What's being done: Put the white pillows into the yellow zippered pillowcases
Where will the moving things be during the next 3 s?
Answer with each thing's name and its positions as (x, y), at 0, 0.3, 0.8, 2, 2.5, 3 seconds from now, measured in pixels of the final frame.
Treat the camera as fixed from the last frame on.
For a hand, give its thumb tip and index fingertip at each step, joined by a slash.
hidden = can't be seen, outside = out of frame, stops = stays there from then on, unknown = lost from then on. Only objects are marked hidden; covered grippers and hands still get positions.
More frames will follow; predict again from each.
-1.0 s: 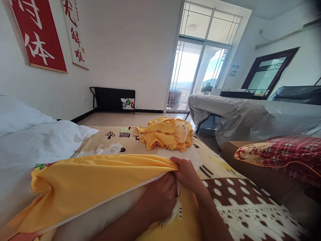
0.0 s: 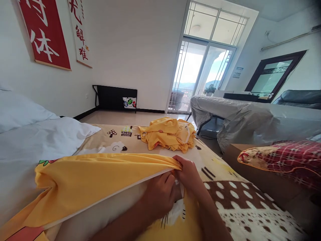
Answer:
left hand: (174, 184)/(176, 185) (175, 182)/(177, 188) (177, 180)/(179, 184) (171, 172)/(169, 167) (172, 173)/(173, 171) (170, 171)/(170, 164)

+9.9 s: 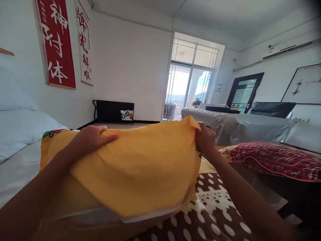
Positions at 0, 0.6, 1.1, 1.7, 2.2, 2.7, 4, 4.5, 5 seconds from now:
yellow zippered pillowcase: (130, 171) (132, 173) (147, 175) (150, 179) (146, 173) (148, 172) (134, 171) (99, 177) (108, 178)
white pillow: (98, 217) (93, 225) (122, 233) outside (125, 226) (127, 230) (103, 222) hidden hidden
left hand: (118, 136)/(108, 135) (101, 133)/(93, 146) (201, 109)/(195, 117) (210, 112)/(198, 120) (202, 108)/(190, 113) (205, 107)/(193, 110) (118, 137)/(106, 141) unknown
right hand: (195, 127)/(194, 129) (197, 117)/(197, 121) (203, 110)/(203, 117) (195, 166)/(199, 165) (194, 185)/(189, 173) (199, 172)/(191, 166) (200, 121)/(200, 126) (176, 129)/(175, 132) (164, 122)/(163, 126)

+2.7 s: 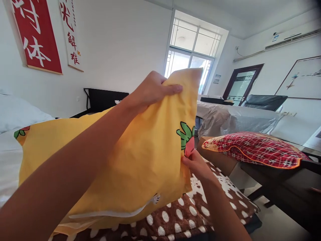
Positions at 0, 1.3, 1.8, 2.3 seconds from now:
yellow zippered pillowcase: (120, 161) (108, 160) (74, 166) (77, 167)
white pillow: (83, 220) (62, 211) hidden hidden
left hand: (185, 88)/(173, 93) (93, 124)/(80, 129) unknown
right hand: (176, 159)/(171, 154) (183, 108)/(184, 113) (161, 117)/(161, 121) (148, 109)/(149, 114)

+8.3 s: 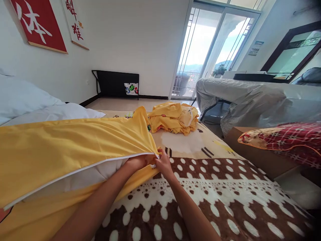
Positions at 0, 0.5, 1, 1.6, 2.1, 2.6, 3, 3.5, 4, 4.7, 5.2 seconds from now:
yellow zippered pillowcase: (80, 151) (88, 150) (87, 151) (86, 150) stops
right hand: (156, 159)/(154, 153) (161, 160)/(158, 157) (157, 155)/(155, 153) (160, 158)/(158, 157) (158, 154)/(157, 155) (157, 151)/(156, 149) (157, 152)/(155, 152) (157, 154)/(157, 155) (158, 159)/(156, 153) unknown

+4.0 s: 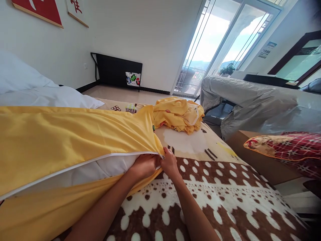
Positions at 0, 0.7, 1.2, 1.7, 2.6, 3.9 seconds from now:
left hand: (158, 161)/(161, 158) (155, 162)/(159, 158) (153, 164)/(158, 160) (156, 166)/(162, 162) (157, 156)/(161, 153) (158, 154)/(162, 150)

